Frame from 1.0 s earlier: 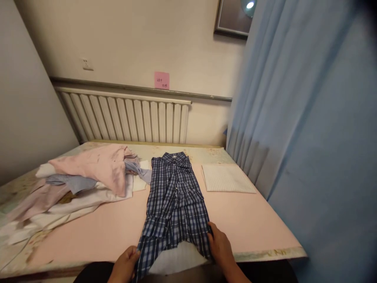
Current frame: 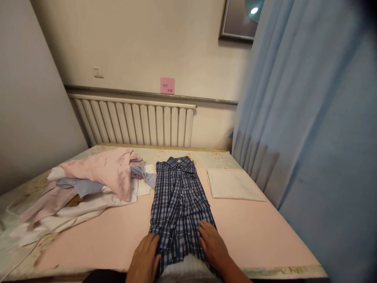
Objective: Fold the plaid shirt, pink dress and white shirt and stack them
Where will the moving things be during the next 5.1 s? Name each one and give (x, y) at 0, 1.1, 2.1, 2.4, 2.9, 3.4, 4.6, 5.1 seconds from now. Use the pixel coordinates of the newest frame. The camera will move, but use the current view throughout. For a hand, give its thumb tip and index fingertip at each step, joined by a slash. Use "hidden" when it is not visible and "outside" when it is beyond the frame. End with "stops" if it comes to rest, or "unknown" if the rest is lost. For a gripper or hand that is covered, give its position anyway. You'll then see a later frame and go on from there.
left hand: (155, 252)/(158, 237) (150, 206)/(153, 207) (162, 178)/(164, 176) (193, 204)/(195, 207) (149, 219)/(149, 215) (150, 232)/(151, 234) (150, 265)/(150, 264) (142, 271)/(140, 278)
right hand: (205, 236)/(198, 227) (207, 237)/(199, 228) (207, 236)/(199, 228) (207, 236)/(200, 233) (206, 235)/(204, 241) stops

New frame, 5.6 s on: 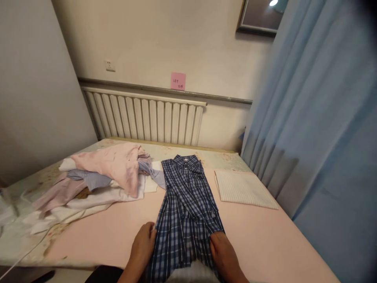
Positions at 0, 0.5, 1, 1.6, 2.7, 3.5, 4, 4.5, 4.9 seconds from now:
blue plaid shirt: (188, 212) (184, 199) (180, 193) (180, 193) (186, 194) (182, 192) (180, 191) (180, 192) (182, 196)
left hand: (153, 229)/(155, 226) (162, 200)/(164, 197) (162, 201)/(166, 199) (162, 200)/(166, 199) (161, 201)/(166, 198) (163, 205)/(167, 200) (162, 206)/(163, 198) (160, 203)/(163, 196) (161, 200)/(163, 195)
right hand: (215, 240)/(212, 246) (206, 210)/(202, 207) (165, 172)/(168, 171) (169, 168)/(172, 170) (199, 163)/(199, 164) (175, 159)/(177, 157) (168, 158)/(170, 157) (179, 157)/(177, 154) (192, 171)/(191, 171)

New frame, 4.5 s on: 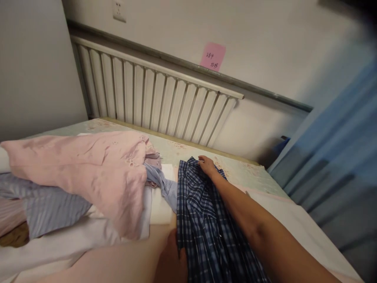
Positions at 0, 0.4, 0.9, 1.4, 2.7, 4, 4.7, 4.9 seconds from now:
blue plaid shirt: (207, 225) (216, 239) (220, 261) (221, 266) (224, 268) (224, 272) (222, 264) (224, 270)
left hand: (178, 250)/(179, 230) (179, 243)/(180, 229) (182, 242)/(182, 231) (183, 251)/(186, 235) (177, 251)/(182, 231) (180, 249)/(183, 237) stops
right hand: (200, 162)/(197, 157) (230, 194)/(226, 192) outside outside outside (298, 202)/(277, 188) (297, 183)/(282, 177) (297, 180)/(278, 172)

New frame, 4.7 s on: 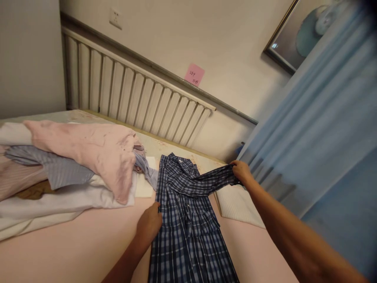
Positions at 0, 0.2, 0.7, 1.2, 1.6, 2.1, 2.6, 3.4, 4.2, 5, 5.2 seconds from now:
left hand: (158, 213)/(160, 207) (158, 212)/(160, 207) (163, 204)/(166, 208) (163, 212)/(165, 203) (157, 215)/(161, 207) (158, 213)/(161, 207) (157, 214)/(161, 208) (170, 224)/(172, 210) stops
right hand: (235, 167)/(229, 165) (232, 164)/(225, 160) (194, 202)/(183, 196) (176, 234)/(169, 235) (167, 262)/(163, 247) outside/(165, 262) (175, 278)/(171, 277) (175, 220)/(175, 205) (197, 239)/(191, 223) (226, 204)/(222, 203) (226, 193)/(223, 191)

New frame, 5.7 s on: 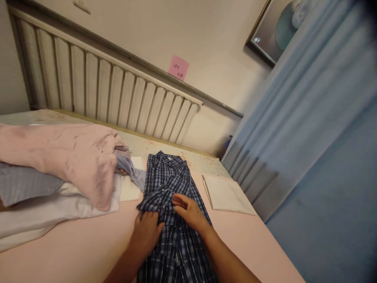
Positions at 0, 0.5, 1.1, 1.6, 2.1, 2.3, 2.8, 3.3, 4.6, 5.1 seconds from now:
blue plaid shirt: (173, 216) (174, 220) (178, 212) (177, 208) (177, 213) (179, 217) (182, 227) stops
left hand: (160, 221)/(160, 215) (159, 215)/(158, 217) (165, 214)/(171, 211) unknown
right hand: (175, 207)/(173, 194) (220, 237)/(216, 234) (217, 221)/(214, 224) (218, 222)/(215, 224) (218, 222)/(215, 224) (219, 222)/(215, 224) (223, 227)/(218, 231) (225, 267)/(226, 273) outside outside

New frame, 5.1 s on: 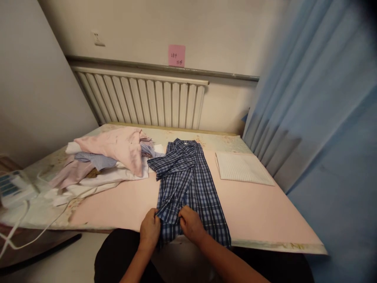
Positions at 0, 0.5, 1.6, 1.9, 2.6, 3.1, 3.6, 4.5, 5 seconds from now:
left hand: (155, 216)/(160, 213) (157, 217)/(160, 212) (156, 217)/(159, 212) (155, 217)/(158, 210) (162, 216)/(164, 211) (158, 217)/(162, 211) (154, 216)/(157, 211) (159, 203)/(162, 204) (174, 220)/(175, 205)
right hand: (185, 219)/(179, 219) (185, 222)/(178, 220) (183, 220)/(179, 220) (183, 222)/(179, 221) (175, 222)/(174, 216) (181, 220)/(176, 220) (182, 226)/(177, 226) (184, 227)/(176, 223) (184, 222)/(177, 216)

